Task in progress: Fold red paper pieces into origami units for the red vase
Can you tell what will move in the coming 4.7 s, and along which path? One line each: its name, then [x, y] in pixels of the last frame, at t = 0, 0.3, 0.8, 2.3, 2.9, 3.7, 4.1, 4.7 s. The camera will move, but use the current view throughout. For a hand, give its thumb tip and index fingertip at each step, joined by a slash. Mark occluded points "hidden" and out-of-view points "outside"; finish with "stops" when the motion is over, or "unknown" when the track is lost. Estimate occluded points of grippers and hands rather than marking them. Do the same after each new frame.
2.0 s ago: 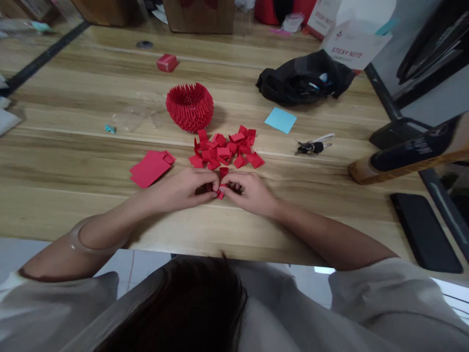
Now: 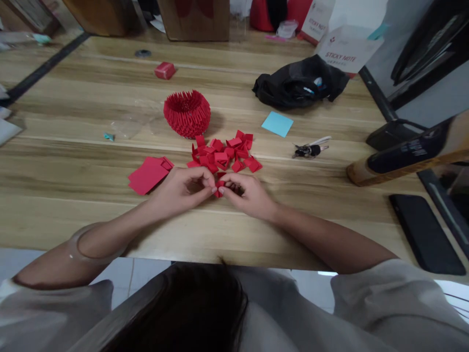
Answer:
left hand: [217, 190]/[214, 192] [217, 189]/[214, 190] [217, 186]/[215, 186] [212, 184]/[216, 181] [217, 185]/[216, 186] [215, 185]/[214, 187] [216, 188]/[216, 190] [218, 192]/[218, 194]

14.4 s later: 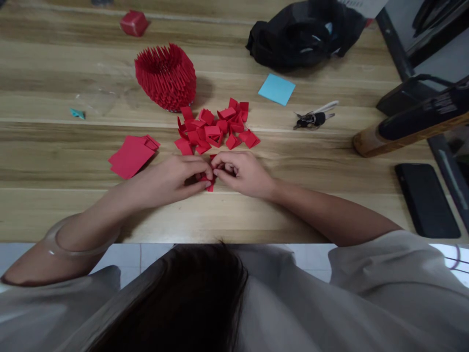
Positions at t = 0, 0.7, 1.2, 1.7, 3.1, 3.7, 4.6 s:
small folded red paper piece: [210, 180] [210, 181] [210, 180] [210, 181] [209, 181] [211, 181] [210, 166]
left hand: [210, 184]/[211, 185] [210, 185]/[212, 185] [210, 185]/[211, 185] [208, 184]/[210, 186] [210, 183]/[212, 185] [208, 185]/[214, 185] [208, 172]/[208, 174]

